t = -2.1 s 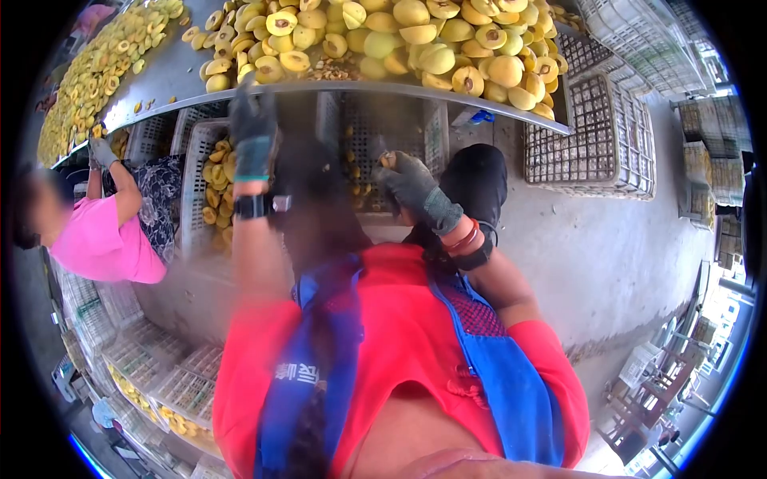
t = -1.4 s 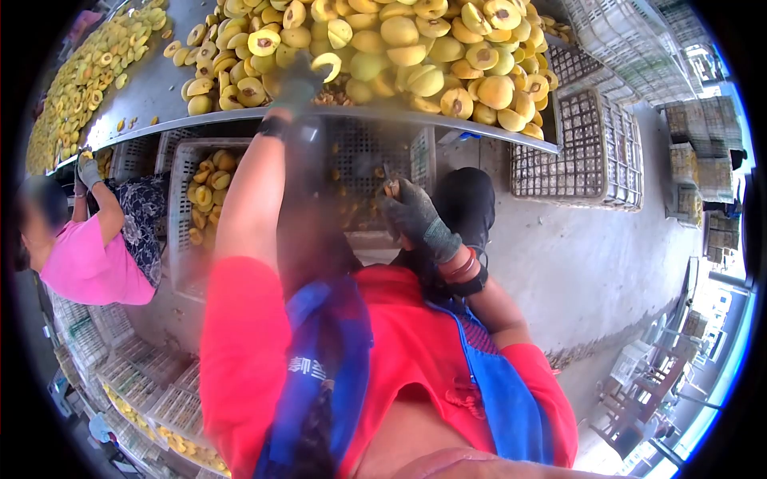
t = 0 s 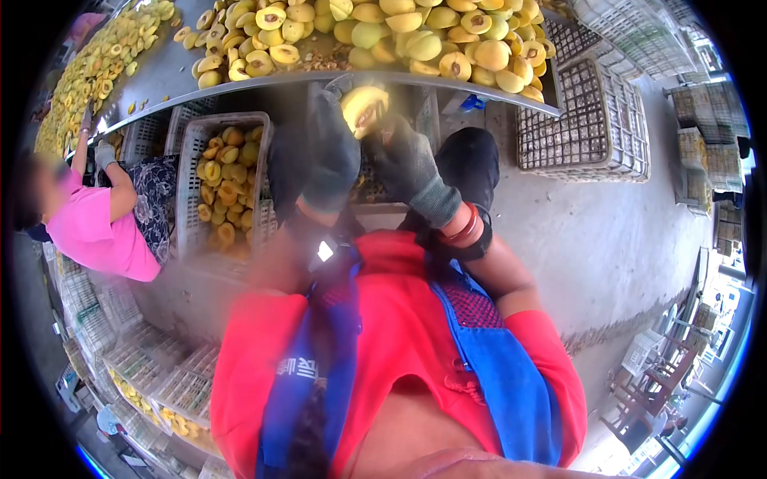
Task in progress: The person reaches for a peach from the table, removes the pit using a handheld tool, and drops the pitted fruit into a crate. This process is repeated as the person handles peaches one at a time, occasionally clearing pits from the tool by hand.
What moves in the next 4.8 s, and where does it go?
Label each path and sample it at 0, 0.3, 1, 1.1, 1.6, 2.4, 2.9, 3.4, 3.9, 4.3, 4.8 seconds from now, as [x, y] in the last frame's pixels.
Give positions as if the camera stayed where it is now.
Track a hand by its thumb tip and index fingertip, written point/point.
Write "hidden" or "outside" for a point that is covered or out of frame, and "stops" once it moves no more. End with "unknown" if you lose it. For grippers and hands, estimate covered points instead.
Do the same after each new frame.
wooden-handled pitting tool: [383, 134] [382, 136] [374, 161] [373, 161] [356, 167] [377, 144] [378, 140] [380, 139] [382, 122] stops
yellow peach half: [364, 109] [366, 110] [372, 128] [374, 128] [320, 104] hidden hidden hidden hidden hidden hidden
yellow peach half: [284, 54] [284, 54] [284, 54] [284, 54] [284, 54] [296, 55] [300, 56] [312, 39] [356, 91] [366, 97] [361, 100]
left hand: [323, 93]/[352, 84] [324, 92]/[361, 84] [335, 98]/[381, 110] [342, 103]/[382, 110] [329, 97]/[318, 84] [297, 47]/[276, 54] [308, 59]/[288, 51] [320, 43]/[306, 23] [367, 98]/[350, 63] [366, 105]/[351, 72] [355, 104]/[344, 75]
right hand: [367, 141]/[377, 128] [362, 148]/[376, 135] [358, 184]/[354, 184] [356, 183]/[353, 179] [348, 188]/[351, 189] [368, 154]/[370, 160] [368, 151]/[371, 153] [373, 146]/[383, 142] [370, 130]/[384, 115] [369, 129]/[384, 119] [367, 132]/[380, 123]

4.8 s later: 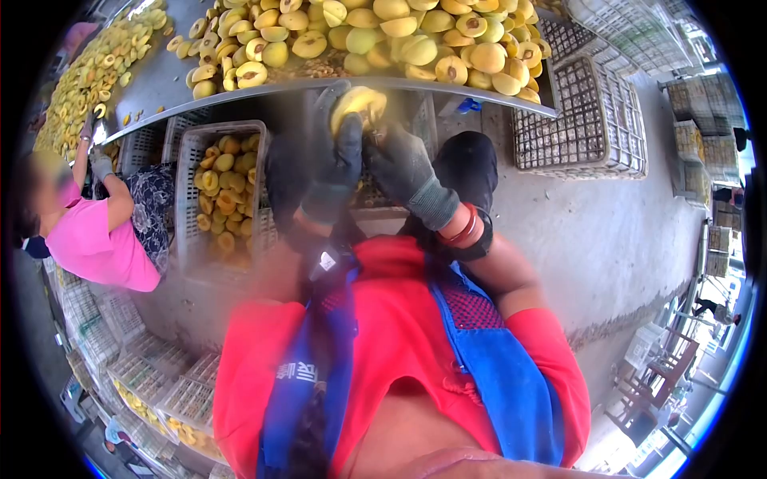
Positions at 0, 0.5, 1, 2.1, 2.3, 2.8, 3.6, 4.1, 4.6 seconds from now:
wooden-handled pitting tool: [379, 135] [377, 136] [376, 141] [378, 144] [377, 150] [372, 157] [382, 156] [375, 182] [376, 209]
yellow peach half: [358, 110] [358, 113] [361, 118] [365, 121] [365, 121] [353, 133] [361, 131] [354, 160] [359, 189]
left hand: [354, 116]/[341, 87] [359, 122]/[343, 90] [365, 124]/[348, 95] [367, 127]/[353, 98] [369, 130]/[360, 97] [344, 131]/[349, 106] [362, 134]/[360, 101] [366, 166]/[369, 131] [366, 191]/[377, 158]
right hand: [365, 144]/[379, 134] [357, 148]/[366, 139] [361, 158]/[366, 149] [368, 163]/[364, 165] [369, 170]/[367, 181] [362, 170]/[370, 186] [367, 176]/[371, 172] [368, 201]/[366, 197] [373, 226]/[375, 227]

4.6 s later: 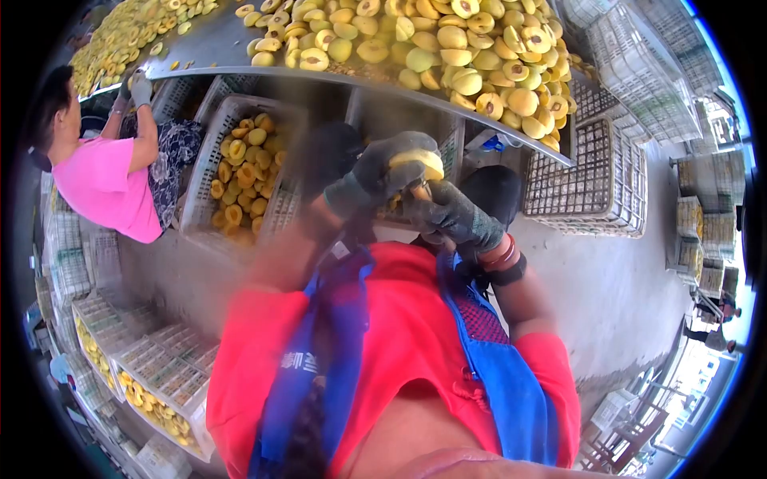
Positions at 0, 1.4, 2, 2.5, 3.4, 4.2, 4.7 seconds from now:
wooden-handled pitting tool: [419, 190] [400, 165] [411, 166] [419, 130] [406, 151] [403, 149] [399, 149]
yellow peach half: hidden [313, 58] [326, 48] [401, 99] [406, 122] stops
left hand: [419, 169]/[430, 149] [307, 55]/[293, 44] [325, 53]/[315, 40] [397, 106]/[402, 82] [386, 107]/[405, 104] [392, 120]/[397, 102] [386, 116]/[398, 110]
right hand: [414, 204]/[413, 208] [390, 173]/[397, 180] [401, 173]/[410, 176] [406, 137]/[421, 132] [391, 169]/[398, 155] [390, 162]/[397, 153] [388, 165]/[393, 158]

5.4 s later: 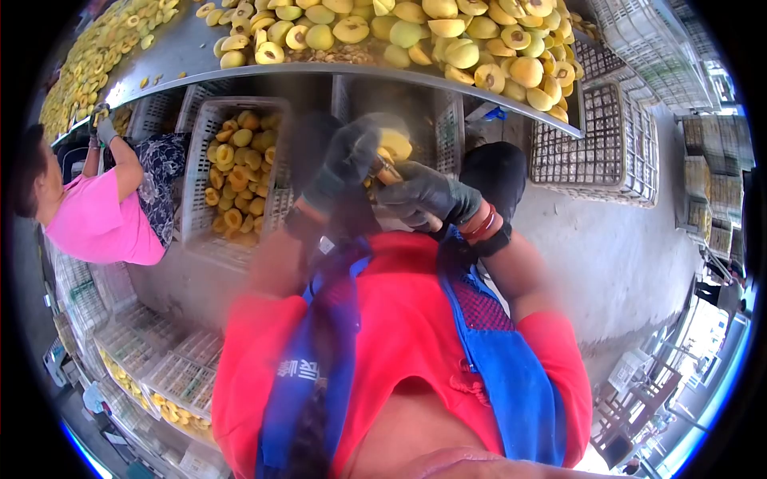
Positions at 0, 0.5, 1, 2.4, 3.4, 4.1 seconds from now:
wooden-handled pitting tool: [388, 175] [398, 153] [413, 148] [407, 138] [415, 137] [428, 128]
yellow peach half: [319, 37] [319, 37] hidden [395, 104] hidden hidden
left hand: [374, 131]/[386, 117] [288, 48]/[271, 40] [340, 46]/[317, 34] [392, 103]/[398, 86] [327, 33]/[306, 27] [364, 27]/[339, 12]
right hand: [384, 196]/[386, 189] [389, 165]/[394, 171] [402, 159]/[403, 165] [392, 154]/[393, 160] [401, 146]/[411, 145] [416, 135]/[426, 128]

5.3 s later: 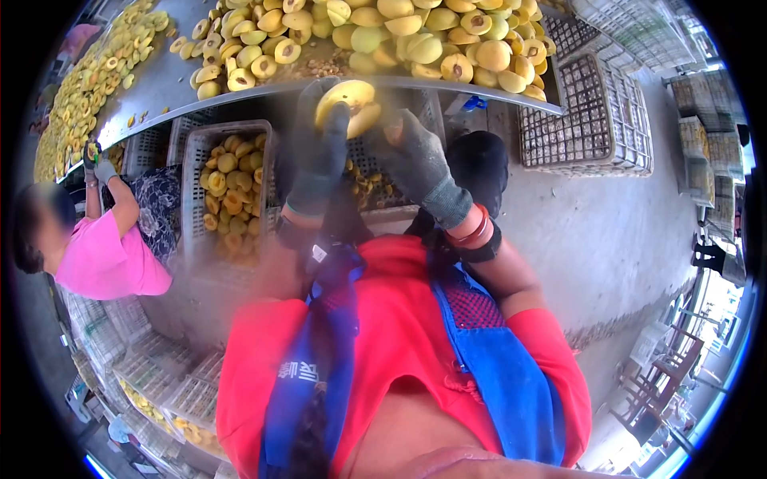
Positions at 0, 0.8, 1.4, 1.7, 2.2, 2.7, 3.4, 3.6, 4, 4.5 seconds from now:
wooden-handled pitting tool: [392, 131] [384, 140] [383, 146] [378, 148] [375, 162] [360, 166] [362, 143] [357, 149] [370, 146] [404, 94]
large yellow peach half: [348, 107] [362, 114] [367, 120] [361, 121] [358, 133] [346, 133] hidden hidden hidden hidden
yellow peach half: [286, 51] [286, 51] [286, 51] [286, 51] [286, 51] [286, 51] [286, 51] [286, 51] [292, 46] [342, 86]
left hand: [343, 103]/[334, 83] [365, 125]/[347, 92] [374, 133]/[358, 96] [366, 129]/[353, 97] [361, 140]/[364, 105] [343, 132]/[354, 110] [204, 137]/[188, 138] [254, 71]/[236, 67] [297, 50]/[280, 45] [344, 88]/[334, 66]
right hand: [377, 143]/[387, 125] [361, 159]/[367, 152] [360, 167]/[360, 158] [364, 174]/[360, 162] [376, 191]/[375, 190] [361, 194]/[357, 188] [357, 160]/[352, 156] [351, 166]/[349, 164] [364, 163]/[361, 162] [380, 101]/[394, 82]

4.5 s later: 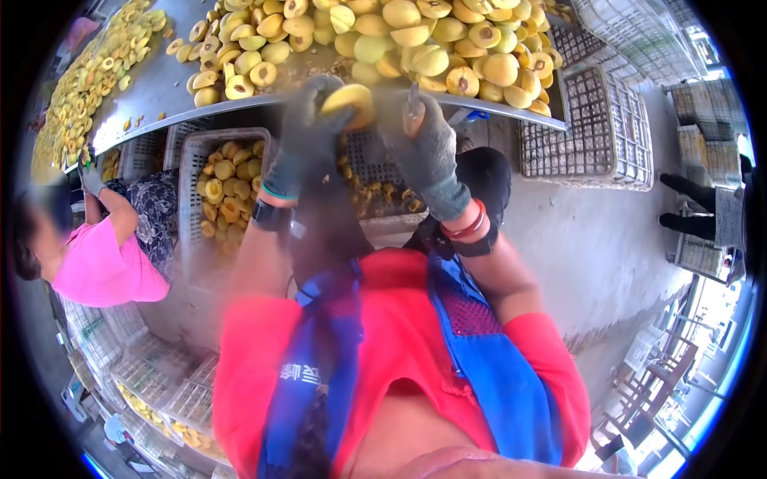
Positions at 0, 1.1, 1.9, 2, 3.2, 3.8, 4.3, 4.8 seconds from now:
wooden-handled pitting tool: [412, 117] [394, 166] [390, 180] [389, 180] [383, 183] [377, 174] [367, 157] [381, 164]
yellow peach half: [348, 107] [364, 141] [374, 146] [374, 146] [243, 148] hidden hidden hidden
yellow peach half: [262, 74] [262, 74] [262, 74] [262, 74] [262, 74] [264, 72] [301, 82] [358, 134]
left hand: [350, 108]/[339, 84] [346, 129]/[356, 109] [367, 143]/[368, 119] [367, 143]/[368, 119] [228, 137]/[229, 129] [269, 70]/[252, 70] [300, 90]/[293, 74] [351, 133]/[352, 107]
right hand: [388, 124]/[402, 104] [380, 178]/[389, 164] [375, 201]/[373, 192] [373, 197]/[372, 187] [371, 203]/[371, 208] [369, 186]/[372, 197] [353, 175]/[360, 172] [370, 175]/[368, 166]

